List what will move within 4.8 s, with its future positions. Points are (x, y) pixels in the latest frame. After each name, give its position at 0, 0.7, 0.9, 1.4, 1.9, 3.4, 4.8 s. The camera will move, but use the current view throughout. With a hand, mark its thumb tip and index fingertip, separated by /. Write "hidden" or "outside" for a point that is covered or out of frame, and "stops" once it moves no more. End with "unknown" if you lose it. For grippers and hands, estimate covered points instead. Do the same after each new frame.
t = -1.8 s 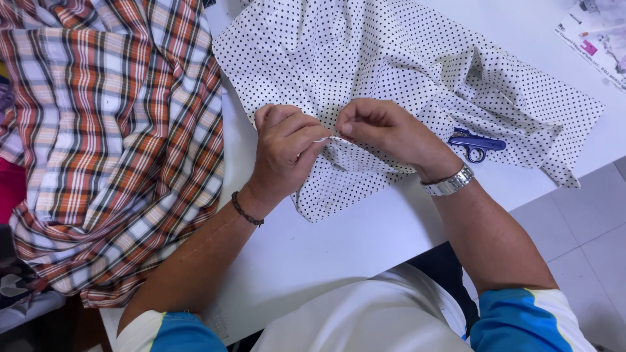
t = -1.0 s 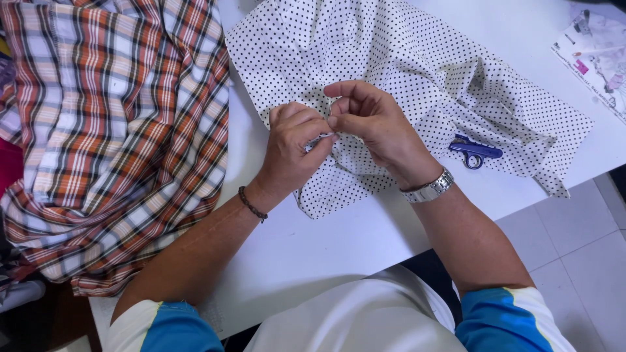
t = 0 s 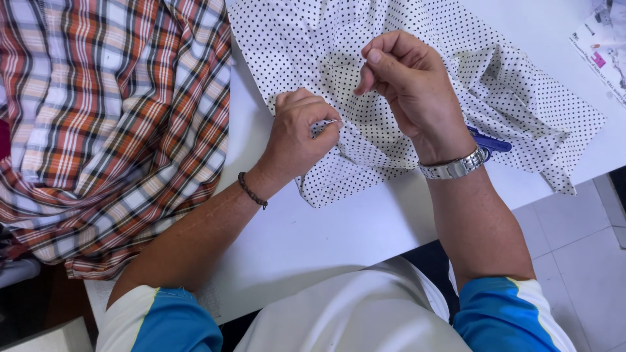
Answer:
white polka-dot garment: (403, 84) (406, 81) (408, 83) (407, 78) (411, 79) (411, 78) (416, 79)
sewing needle with white thread: (366, 61) (365, 123) (364, 139) (346, 134) (346, 136) (344, 135) (350, 137)
right hand: (369, 54)/(367, 54) (397, 94)/(397, 95) (372, 144)/(365, 142) (359, 133)/(351, 132) (359, 136)/(349, 134) (358, 135)/(349, 136) (359, 136)/(356, 141)

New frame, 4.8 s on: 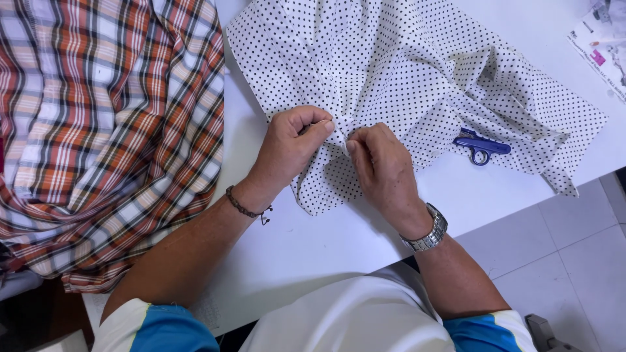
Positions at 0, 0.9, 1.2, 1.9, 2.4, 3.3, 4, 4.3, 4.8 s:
white polka-dot garment: (407, 82) (406, 81) (405, 85) (399, 83) (401, 82) (402, 82) (406, 81) (403, 83) (396, 90)
sewing needle with white thread: (344, 142) (343, 140) (342, 139) (342, 136) (339, 127) (339, 90) (348, 72) (339, 75) (344, 133)
left hand: (330, 124)/(338, 133) (332, 122)/(338, 126) (332, 123)/(338, 128) (328, 121)/(334, 124) (332, 124)/(337, 126) (346, 142)/(341, 139) (338, 135)/(334, 140) (342, 133)/(335, 143) (327, 123)/(334, 140)
right hand: (353, 141)/(350, 146) (351, 137)/(349, 140) (350, 137)/(350, 141) (353, 134)/(350, 139) (361, 118)/(357, 110) (341, 89)/(339, 98) (348, 72)/(350, 78) (340, 76)/(341, 84) (358, 129)/(352, 131)

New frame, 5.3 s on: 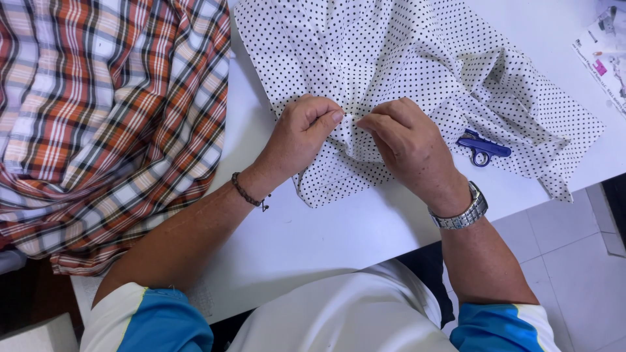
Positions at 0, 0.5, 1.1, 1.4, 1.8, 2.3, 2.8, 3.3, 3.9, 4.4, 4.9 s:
sewing needle with white thread: (353, 122) (348, 125) (371, 88) (387, 62) (387, 40) (384, 35) (373, 28) (367, 91) (360, 154) (359, 132) (351, 129)
left hand: (337, 106)/(342, 126) (339, 109)/(344, 126) (339, 113)/(344, 126) (342, 118)/(341, 127) (345, 120)/(339, 132) (344, 129)/(341, 128) (343, 127)/(345, 121) (341, 119)/(338, 121) (335, 115)/(341, 116) (338, 117)/(341, 120) (341, 118)/(343, 120)
right hand: (370, 124)/(362, 122) (359, 127)/(354, 128) (382, 113)/(370, 106) (385, 64)/(380, 69) (384, 41)/(382, 43) (379, 44)/(374, 41) (371, 29)/(372, 31) (362, 103)/(361, 110) (369, 154)/(364, 155) (371, 134)/(367, 131) (362, 133)/(355, 132)

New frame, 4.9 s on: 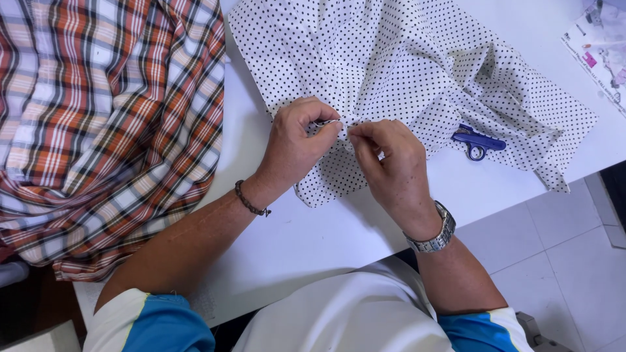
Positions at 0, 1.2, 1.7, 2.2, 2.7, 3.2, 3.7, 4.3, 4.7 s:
white polka-dot garment: (403, 76) (413, 73) (416, 71) (415, 71) (414, 70) (407, 72) (408, 74) (412, 67) (411, 66)
sewing needle with white thread: (346, 131) (345, 129) (345, 128) (344, 128) (343, 128) (343, 124) (347, 122) (343, 73) (351, 23)
right hand: (358, 135)/(351, 134) (357, 135)/(349, 129) (358, 131)/(351, 128) (353, 129)/(348, 129) (353, 129)/(350, 129) (352, 131)/(357, 124) (347, 125)/(359, 110) (344, 74)/(345, 85) (350, 22)/(356, 36)

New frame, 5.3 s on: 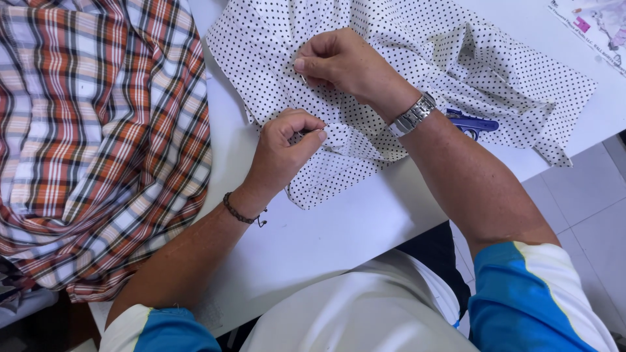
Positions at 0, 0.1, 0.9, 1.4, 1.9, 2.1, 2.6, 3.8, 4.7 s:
white polka-dot garment: (393, 66) (399, 68) (387, 79) (385, 83) (387, 81) (386, 81) (386, 83) (387, 85) (391, 94)
blue thread snips: (472, 124) (472, 124) (489, 124) (352, 141) (353, 139) (349, 137) (346, 135) (433, 119) (455, 153)
left hand: (323, 133)/(324, 134) (324, 133)/(327, 135) (328, 134)/(332, 128) (326, 136)/(336, 119) (323, 136)/(336, 115) (322, 137)/(336, 116) (322, 136)/(336, 115) (320, 142)/(318, 148) (300, 129)/(300, 140)
right hand: (292, 64)/(298, 75) (309, 54)/(303, 62) (484, 134)/(491, 109) (352, 150)/(353, 123) (357, 146)/(351, 124) (354, 144)/(346, 121) (352, 141)/(345, 121) (424, 127)/(427, 102) (444, 157)/(455, 136)

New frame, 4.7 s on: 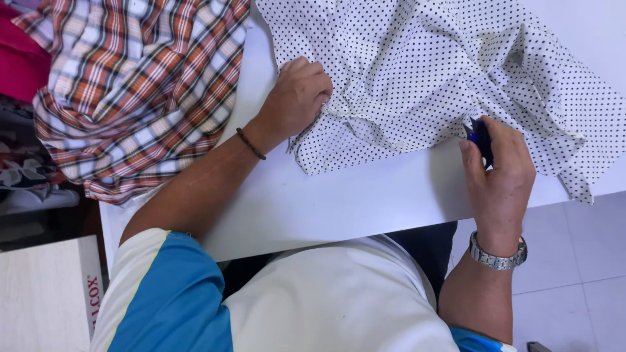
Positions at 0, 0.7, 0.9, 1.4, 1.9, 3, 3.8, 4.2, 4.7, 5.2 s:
blue thread snips: (480, 137) (480, 119) (476, 129) (491, 131) stops
sewing needle with white thread: hidden hidden hidden hidden (353, 71) (407, 52) (369, 71) (385, 61) (388, 53) (369, 69)
left hand: (322, 89)/(321, 101) (304, 70)/(308, 79) (323, 92)/(317, 90) (310, 88)/(310, 95) (306, 74)/(318, 76) (358, 62)/(366, 63) (361, 76)/(365, 82) (354, 65)/(351, 81) (355, 58)/(355, 69) (361, 70)/(359, 76)
right hand: (467, 141)/(485, 119) (471, 127)/(488, 96) (459, 123)/(467, 105) (326, 90)/(332, 90) (360, 69)/(357, 78) (425, 46)/(420, 53) (385, 67)/(381, 78) (416, 58)/(407, 66) (414, 43)/(418, 38) (383, 62)/(379, 73)

